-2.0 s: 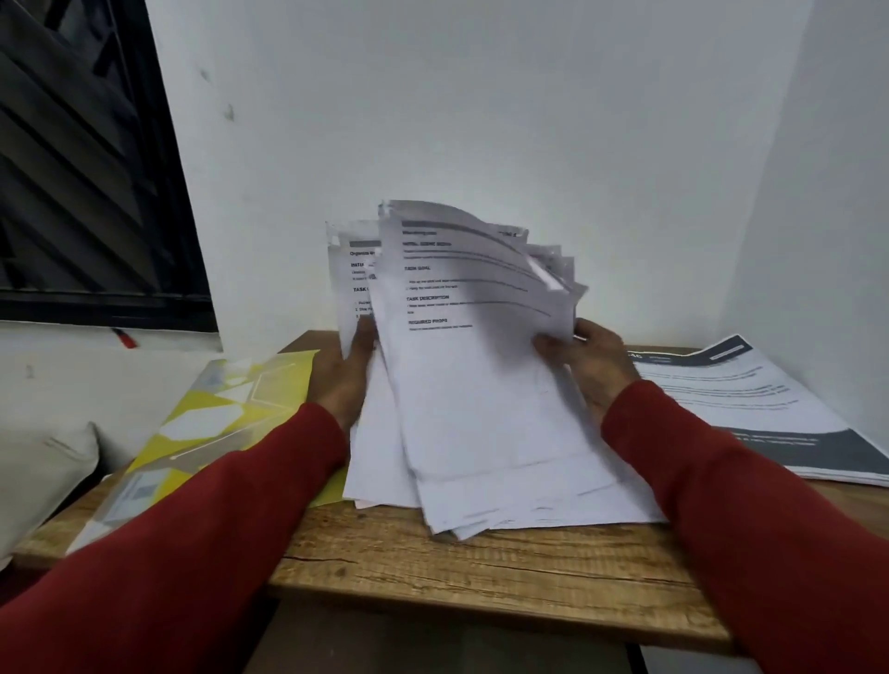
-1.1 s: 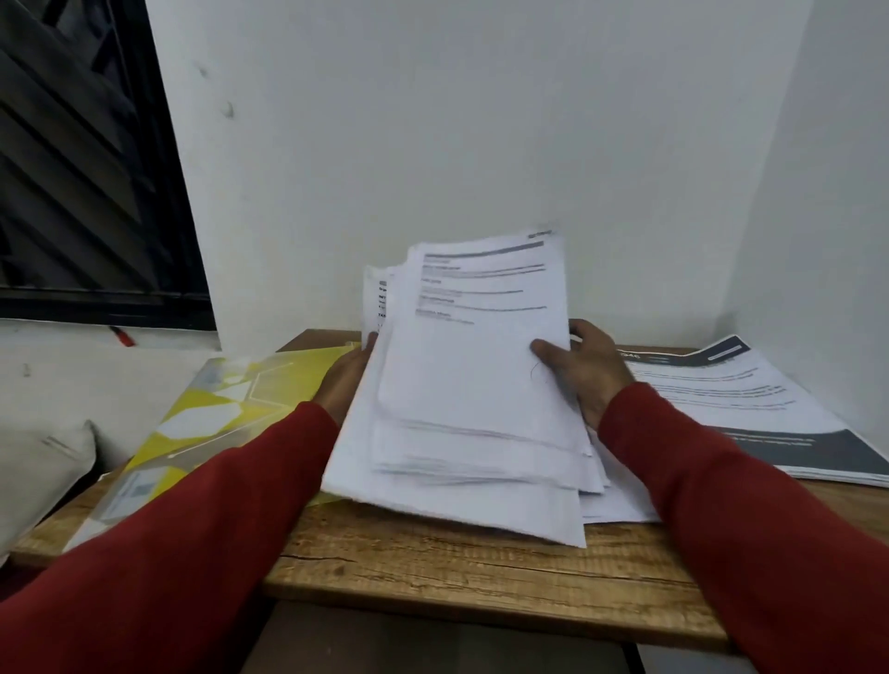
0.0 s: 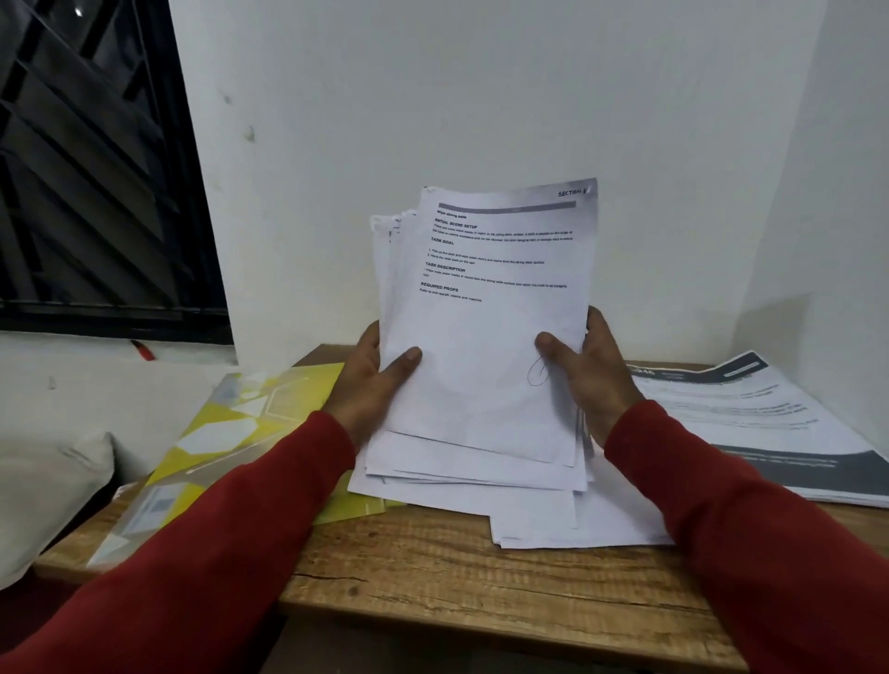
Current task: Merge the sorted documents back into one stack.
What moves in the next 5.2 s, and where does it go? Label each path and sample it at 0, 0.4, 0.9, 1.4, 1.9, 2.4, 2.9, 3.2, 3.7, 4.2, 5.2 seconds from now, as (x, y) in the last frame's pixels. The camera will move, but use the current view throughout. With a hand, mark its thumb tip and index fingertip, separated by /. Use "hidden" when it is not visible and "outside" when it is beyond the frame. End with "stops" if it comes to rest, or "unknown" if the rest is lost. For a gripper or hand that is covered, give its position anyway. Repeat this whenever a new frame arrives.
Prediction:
stack of printed pages marked with a circled 1: (482, 350) (489, 276) (471, 322) (471, 324) (475, 334) (486, 358) (502, 369) (501, 369) (487, 387) (489, 381) (517, 374)
left hand: (419, 347)/(406, 321) (404, 288)/(396, 268) (409, 298)/(393, 280) (410, 310)/(406, 299) (409, 324)/(415, 322) (402, 333)/(422, 343) (399, 339)/(416, 349) (400, 340)/(418, 350) (407, 360)/(426, 369) (422, 352)/(425, 358) (401, 349)/(408, 355)
right hand: (541, 336)/(551, 310) (545, 294)/(562, 258) (562, 239)/(543, 250) (567, 258)/(536, 270) (546, 298)/(555, 300) (571, 316)/(562, 340) (665, 338)/(657, 346) (633, 331)/(628, 335) (545, 353)/(543, 355) (562, 350)/(567, 352) (674, 359)/(681, 355)

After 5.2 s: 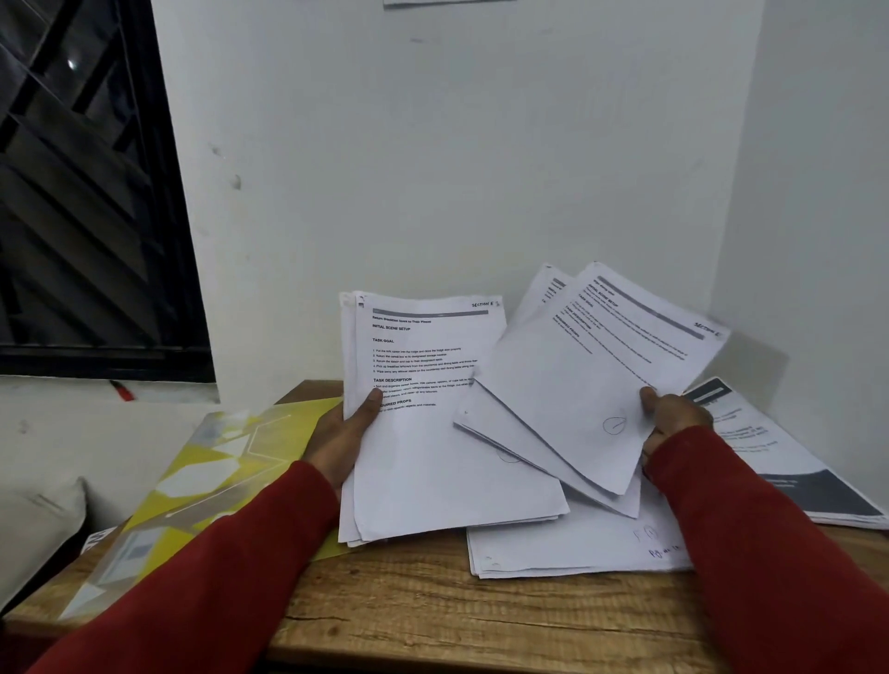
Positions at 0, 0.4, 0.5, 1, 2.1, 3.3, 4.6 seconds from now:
stack of printed pages marked with a circled 1: (493, 410) (491, 412) (485, 415) (471, 421) (472, 421) (486, 418) (492, 429)
left hand: (380, 390)/(388, 395) (384, 396)/(391, 399) (389, 402)/(393, 400) (382, 387)/(393, 394) (388, 393)/(391, 396) (389, 412)/(390, 364) (385, 400)/(391, 398)
right hand: (640, 391)/(646, 387) (595, 386)/(598, 380) (576, 387)/(577, 379) (546, 397)/(547, 386) (545, 390)/(546, 384) (567, 389)/(568, 372) unknown

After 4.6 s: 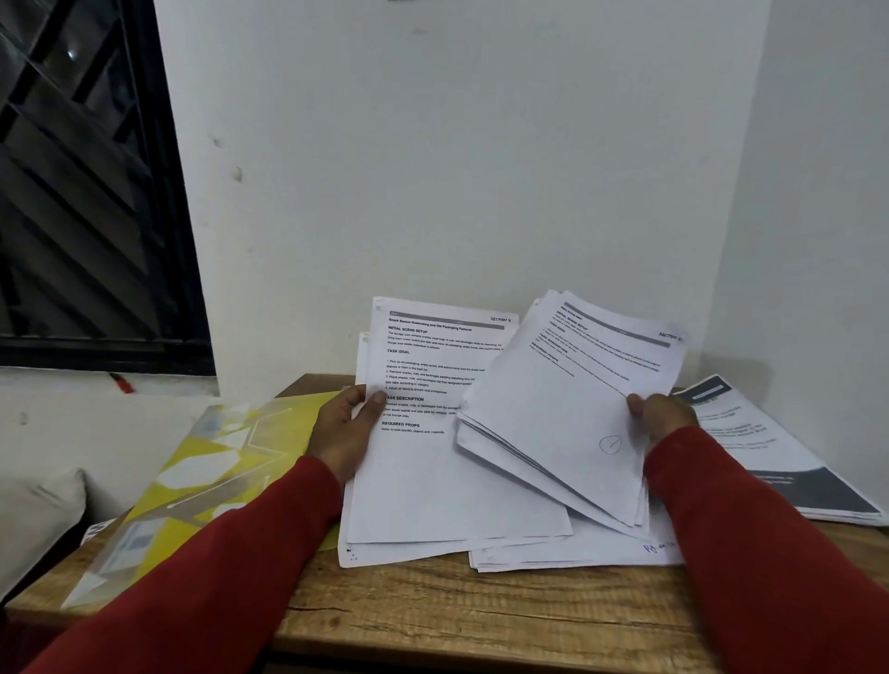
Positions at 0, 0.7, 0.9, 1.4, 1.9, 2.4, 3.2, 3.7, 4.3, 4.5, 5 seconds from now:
stack of printed pages marked with a circled 1: (493, 424) (483, 428) (469, 428) (493, 423) (494, 424) (471, 439) (493, 426) (473, 436) (481, 423) (465, 424) (472, 425)
left hand: (386, 394)/(392, 391) (399, 392)/(420, 404) (401, 397)/(405, 401) (381, 391)/(385, 386) (380, 393)/(366, 358) (394, 394)/(408, 402) (392, 400)/(364, 351) (399, 391)/(411, 400) (380, 388)/(388, 396) stops

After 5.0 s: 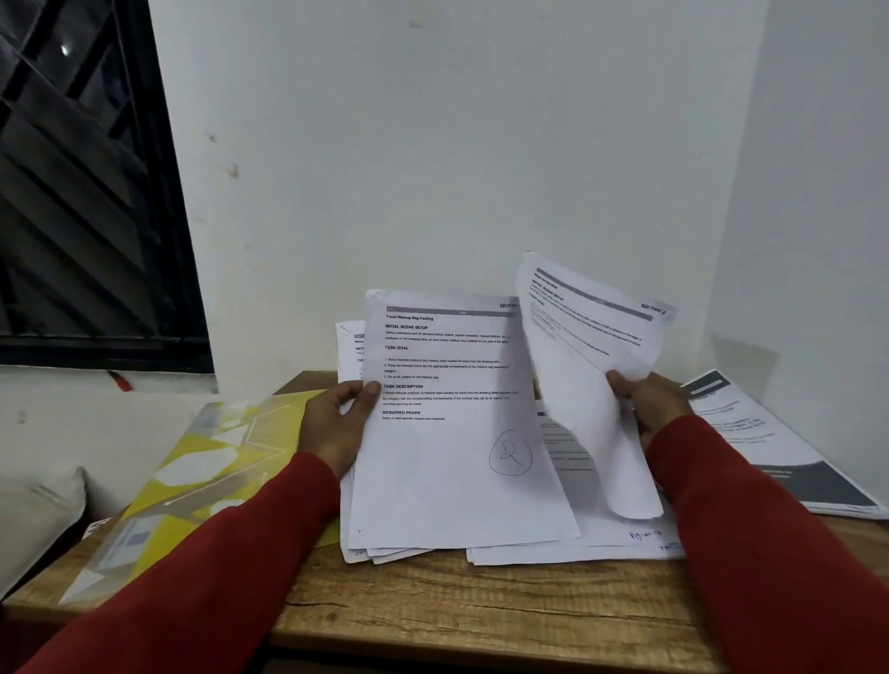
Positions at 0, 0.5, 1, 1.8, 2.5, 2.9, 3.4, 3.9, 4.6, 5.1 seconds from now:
stack of printed pages marked with a circled 1: (469, 421) (486, 430) (475, 450) (412, 346) (346, 462) (347, 463) (347, 456) (354, 372) (340, 363) (371, 373)
left hand: (377, 385)/(382, 389) (377, 389)/(387, 377) (383, 368)/(399, 363) (344, 358)/(333, 346) (286, 442)/(284, 420) (289, 444)/(286, 427) (289, 438)/(287, 421) (276, 363)/(279, 343) (254, 349)/(258, 336) (296, 337)/(311, 329)
right hand: (597, 374)/(603, 369) (544, 389)/(547, 381) (514, 395)/(511, 387) (462, 362)/(473, 340) (606, 391)/(583, 365) (616, 399)/(612, 380) (585, 396)/(579, 385) (420, 352)/(424, 331) (411, 370)/(406, 345) (436, 356)/(427, 338)

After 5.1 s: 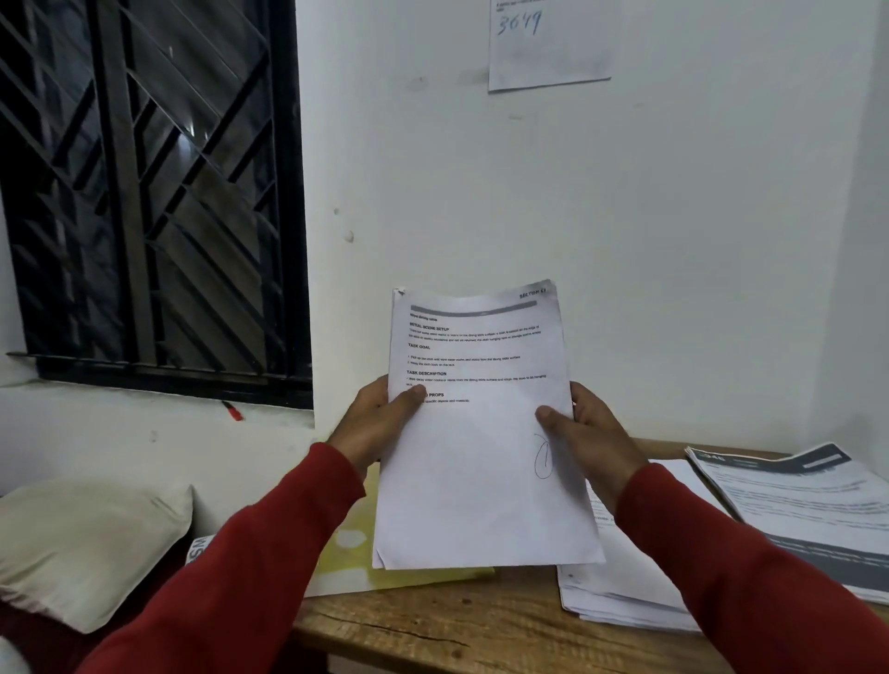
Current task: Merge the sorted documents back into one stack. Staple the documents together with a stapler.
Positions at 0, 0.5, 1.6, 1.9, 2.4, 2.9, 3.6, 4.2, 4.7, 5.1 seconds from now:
stack of printed pages marked with a circled 1: (482, 424) (486, 463) (527, 502) (527, 508) (522, 515) (515, 527) (514, 529) (499, 529) (482, 544) (491, 543)
left hand: (419, 387)/(430, 381) (426, 386)/(422, 346) (465, 405)/(469, 383) (469, 406)/(472, 385) (465, 408)/(469, 387) (459, 416)/(466, 396) (464, 419)/(470, 413) (451, 426)/(463, 431) (445, 445)/(447, 459) (453, 443)/(455, 456)
right hand: (542, 412)/(533, 395) (542, 455)/(529, 431) (557, 400)/(556, 383) (562, 399)/(559, 392) (563, 409)/(563, 398) (560, 424)/(556, 409) (568, 427)/(566, 412) (565, 432)/(563, 419) (590, 432)/(589, 421) (563, 438)/(574, 438)

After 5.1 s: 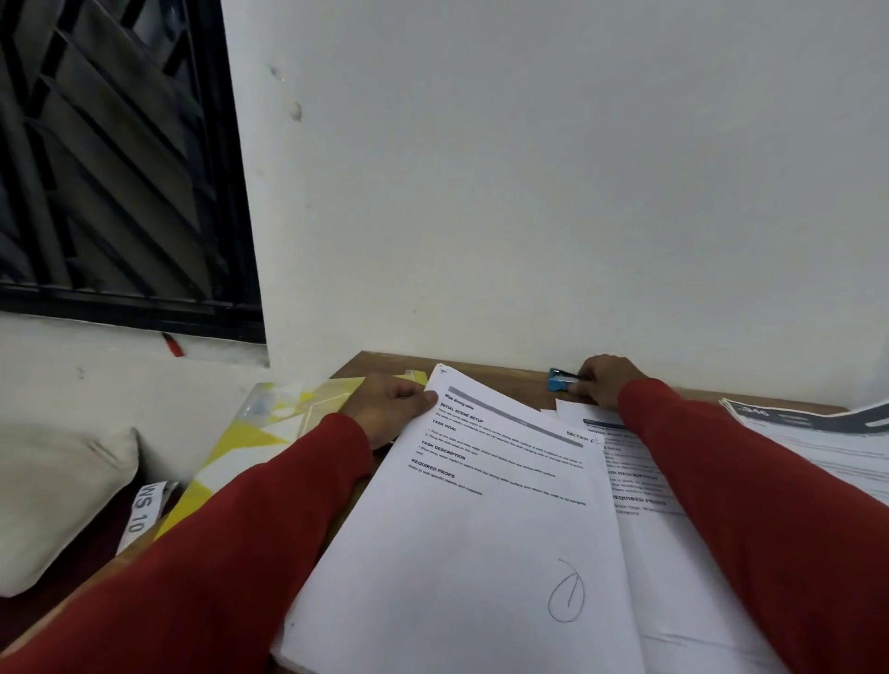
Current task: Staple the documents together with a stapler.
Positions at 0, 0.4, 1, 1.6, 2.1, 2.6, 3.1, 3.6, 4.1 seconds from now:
stack of printed pages marked with a circled 1: (479, 521) (457, 539) (434, 581) (445, 580) (452, 583) (468, 592) (415, 560) outside outside
small blue stapler: (568, 381) (517, 351) (497, 350) (499, 355) (498, 362) (578, 357) (655, 396) (731, 398) (730, 431)
stack of printed pages with blue handwritten notes: (667, 549) (667, 549) (667, 549) (667, 549) (667, 549) (667, 549) (667, 549) (667, 549) (704, 538)
left hand: (432, 396)/(434, 412) (438, 385)/(450, 389) (452, 379)/(462, 376) (454, 382)/(462, 378) (453, 387)/(466, 387) (445, 380)/(452, 385) (351, 363)/(349, 368) (469, 385)/(437, 405) (620, 447)/(565, 431)
right hand: (569, 386)/(582, 385) (532, 360)/(519, 352) (498, 358)/(487, 347) (504, 360)/(494, 351) (502, 364)/(490, 352) (586, 364)/(577, 369) (662, 409)/(652, 401) (726, 401)/(736, 429) (723, 432)/(741, 468)

